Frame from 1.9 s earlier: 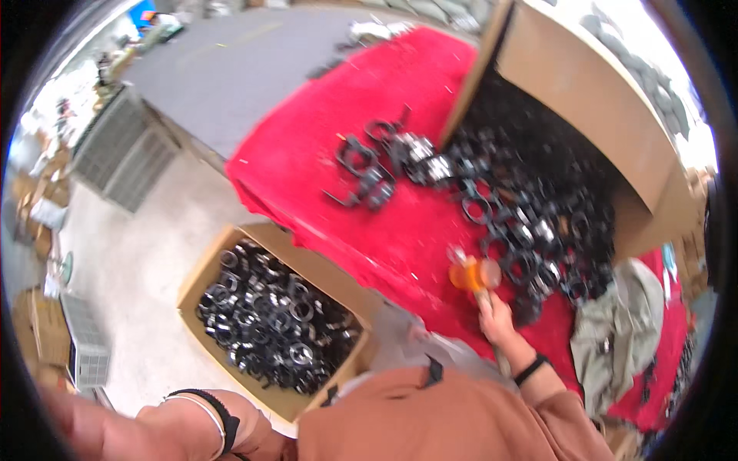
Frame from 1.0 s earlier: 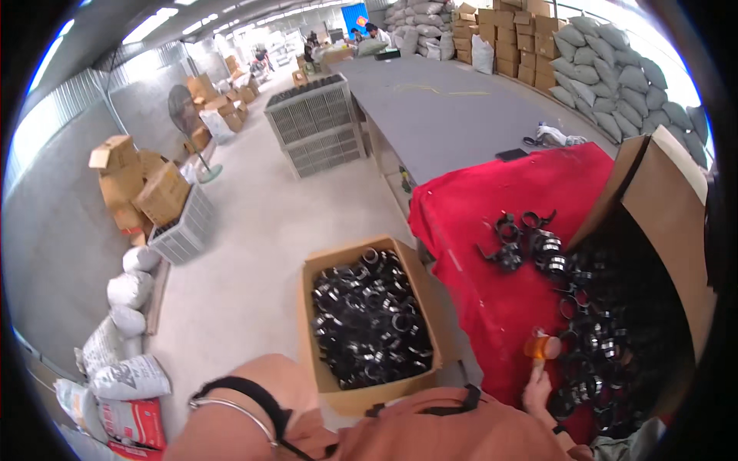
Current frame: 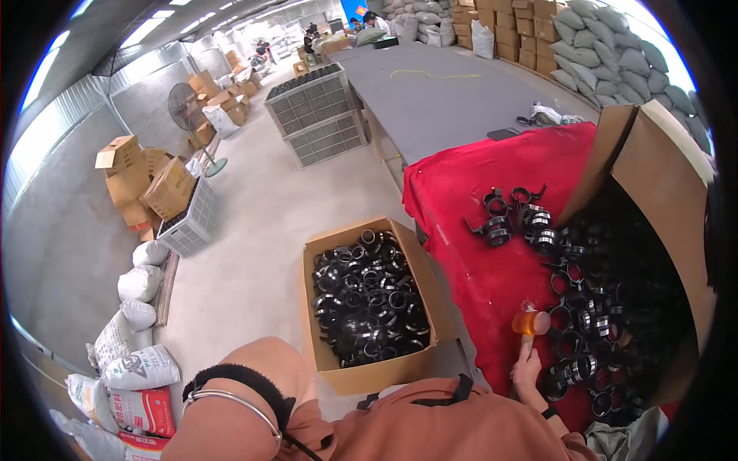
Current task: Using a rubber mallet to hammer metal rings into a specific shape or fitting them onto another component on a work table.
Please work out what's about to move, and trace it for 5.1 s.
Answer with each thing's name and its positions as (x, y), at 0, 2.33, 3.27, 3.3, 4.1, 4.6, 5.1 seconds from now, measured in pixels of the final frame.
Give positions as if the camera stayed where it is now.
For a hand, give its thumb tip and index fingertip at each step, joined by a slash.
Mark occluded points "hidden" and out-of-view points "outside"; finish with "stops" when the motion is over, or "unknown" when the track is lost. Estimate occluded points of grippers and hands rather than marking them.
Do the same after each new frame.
orange rubber mallet with wooden handle: (529, 328) (530, 332) (530, 337) (529, 338) (518, 415) (513, 428) (566, 370)
left hand: (77, 399)/(70, 323) outside/(194, 429) (382, 282)/(398, 259) (414, 274)/(421, 246) (499, 316)/(492, 317) (532, 332)/(547, 320) (544, 302)/(541, 302)
right hand: (526, 345)/(521, 354) (524, 347)/(520, 359) (517, 355)/(523, 365) (516, 356)/(523, 365) (501, 426)/(499, 435) (497, 436)/(488, 445) (556, 381)/(542, 393)

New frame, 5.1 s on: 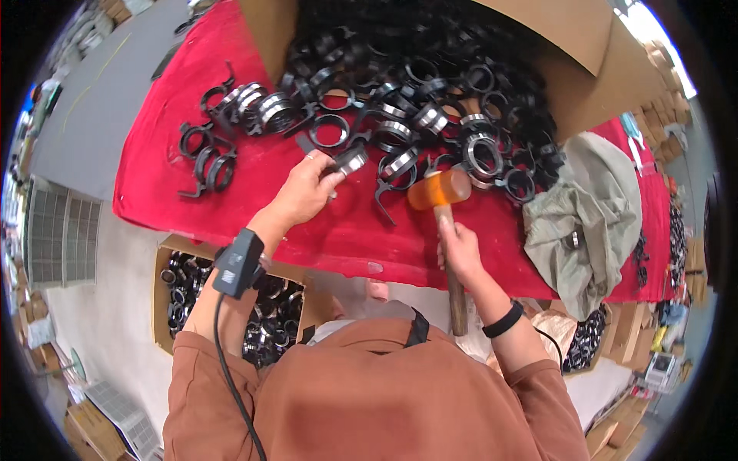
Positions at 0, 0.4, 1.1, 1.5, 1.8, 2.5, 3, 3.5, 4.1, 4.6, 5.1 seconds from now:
orange rubber mallet with wooden handle: (441, 197) (433, 162) (316, 189) (323, 224) (309, 256) (226, 176) (249, 159) (244, 148) (322, 231) (328, 233) (318, 227)
black bracket with metal ring: (351, 161) (315, 228) (266, 255) (268, 237) (267, 237) (267, 237) (266, 238) (267, 239) (267, 236) (267, 235) (270, 231)
left hand: (338, 173)/(335, 175) (304, 211)/(313, 222) (270, 259)/(281, 268) (264, 243)/(279, 255) (265, 239)/(277, 251) (267, 239)/(279, 247) (264, 239)/(276, 247) (265, 239)/(276, 248) (263, 239)/(276, 247) (265, 239)/(279, 247) (278, 238)/(283, 250)
right hand: (442, 218)/(440, 238) (412, 210)/(422, 206) (331, 221)/(342, 230) (342, 260)/(344, 249) (326, 278)/(327, 256) (253, 218)/(268, 203) (277, 198)/(294, 205) (272, 194)/(289, 202) (343, 254)/(353, 255) (342, 264)/(359, 260) (339, 263)/(347, 266)

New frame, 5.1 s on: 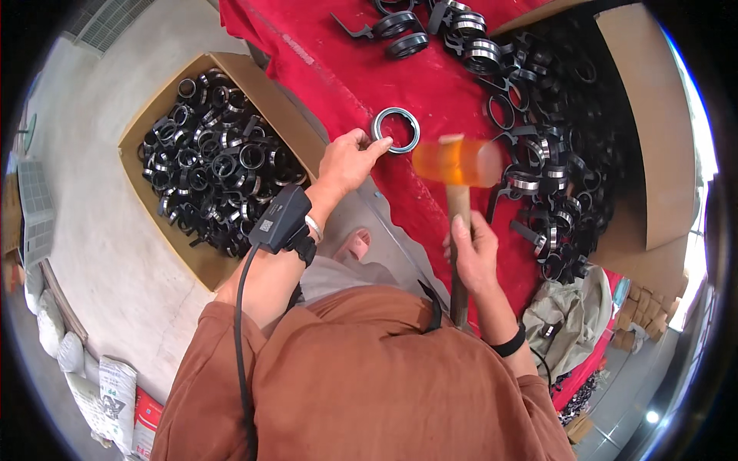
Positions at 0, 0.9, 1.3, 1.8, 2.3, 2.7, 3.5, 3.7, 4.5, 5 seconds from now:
orange rubber mallet with wooden handle: (457, 172) (429, 94) (446, 104) (500, 119) (429, 174) (431, 174) (433, 166) (432, 166) (466, 220) (468, 255)
left hand: (388, 142)/(367, 153) (385, 146)/(366, 155) (386, 144)/(368, 157) (380, 144)/(368, 154) (376, 142)/(367, 155) (382, 139)/(368, 152) (369, 132)/(372, 149) (368, 133)/(373, 151) (349, 124)/(343, 112) (495, 133)/(498, 115)
right hand: (452, 216)/(447, 222) (427, 133)/(426, 152) (446, 141)/(433, 162) (485, 166)/(463, 174) (427, 218)/(438, 221) (429, 221)/(443, 222) (432, 213)/(448, 217) (433, 212)/(449, 216) (460, 260)/(466, 263) (459, 290)/(464, 291)

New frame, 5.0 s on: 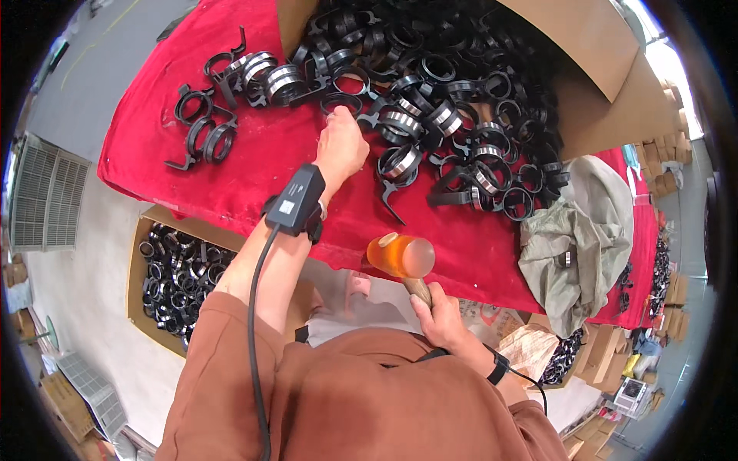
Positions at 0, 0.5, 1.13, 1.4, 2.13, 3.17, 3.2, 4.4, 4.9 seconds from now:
orange rubber mallet with wooden handle: (404, 260) (376, 228) (369, 212) (333, 220) (277, 162) (265, 175) (275, 165) (319, 229) (321, 231)
black bracket with metal ring: (398, 124) (266, 221) (273, 219) (274, 218) (274, 221) (264, 225) (262, 227) (258, 221) (259, 220)
left hand: (353, 134)/(345, 116) (259, 245)/(256, 250) (268, 221)/(277, 243) (269, 219)/(275, 240) (270, 223)/(277, 243) (266, 226)/(271, 240) (264, 227)/(270, 240) (260, 225)/(265, 240) (260, 221)/(267, 236)
right hand: (411, 300)/(423, 294) (388, 270)/(399, 271) (352, 275)/(352, 252) (357, 262)/(356, 244) (312, 208)/(303, 164) (297, 217)/(300, 182) (304, 211)/(308, 177) (345, 269)/(339, 234) (348, 267)/(344, 235)

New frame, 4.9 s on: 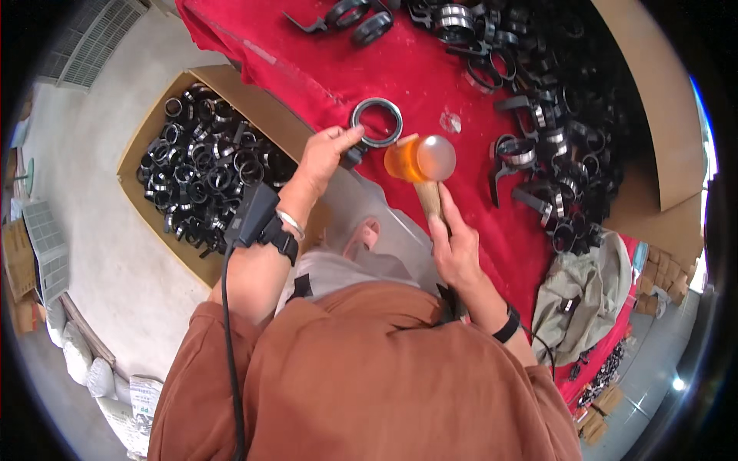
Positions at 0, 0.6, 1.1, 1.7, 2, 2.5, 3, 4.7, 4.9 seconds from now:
orange rubber mallet with wooden handle: (421, 167) (381, 86) (390, 88) (436, 77) (451, 82) (420, 169) (430, 161) (467, 240) (470, 238)
black bracket with metal ring: (515, 153) (515, 153) (515, 153) (515, 153) (515, 153) (515, 153) (515, 153) (524, 125) (432, 98)
left hand: (360, 125)/(356, 143) (371, 136)/(359, 146) (373, 136)/(356, 148) (372, 137)/(358, 150) (372, 138)/(357, 149) (372, 139)/(353, 147) (373, 136)/(355, 144) (489, 149)/(478, 136) (381, 119)/(378, 97)
right hand: (431, 215)/(440, 183) (396, 148)/(397, 112) (408, 139)/(411, 108) (438, 130)/(442, 102) (441, 137)/(445, 114) (439, 222)/(448, 187) (440, 214)/(449, 181) (469, 284)/(482, 258) (472, 281)/(483, 256)

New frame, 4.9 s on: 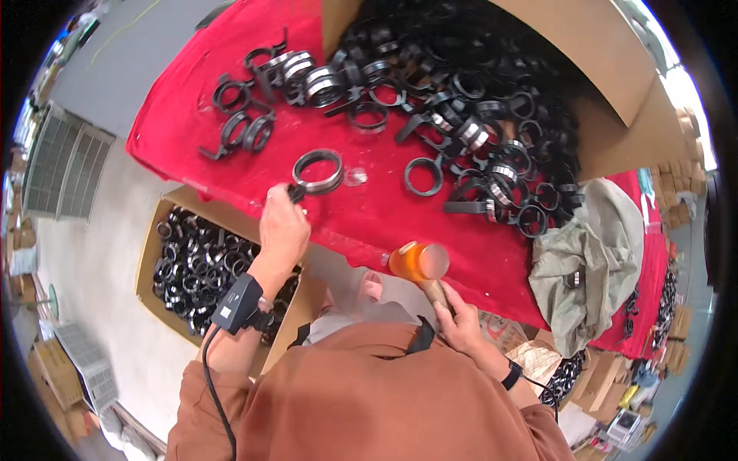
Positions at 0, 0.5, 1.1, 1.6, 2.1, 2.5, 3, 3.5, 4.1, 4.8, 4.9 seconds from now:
orange rubber mallet with wooden handle: (421, 267) (345, 216) (346, 243) (283, 196) (312, 178) (286, 169) (329, 170) (332, 166) (385, 210) (338, 241) (322, 211)
black bracket with metal ring: (318, 171) (304, 211) (304, 211) (306, 215) (307, 212) (304, 212) (300, 215) (298, 216) (298, 213) stops
left hand: (295, 203)/(286, 187) (310, 241)/(291, 229) (303, 220)/(301, 233) (306, 217)/(305, 232) (306, 221)/(307, 232) (304, 221)/(306, 232) (299, 225)/(302, 236) (295, 225)/(299, 235) (300, 221)/(302, 233) stops
right hand: (437, 306)/(441, 278) (370, 260)/(373, 226) (371, 274)/(366, 243) (311, 230)/(308, 198) (340, 208)/(331, 175) (317, 205)/(314, 172) (345, 209)/(346, 183) (355, 204)/(356, 181) (389, 271)/(398, 232) (356, 280)/(356, 246) (348, 264)/(344, 221)

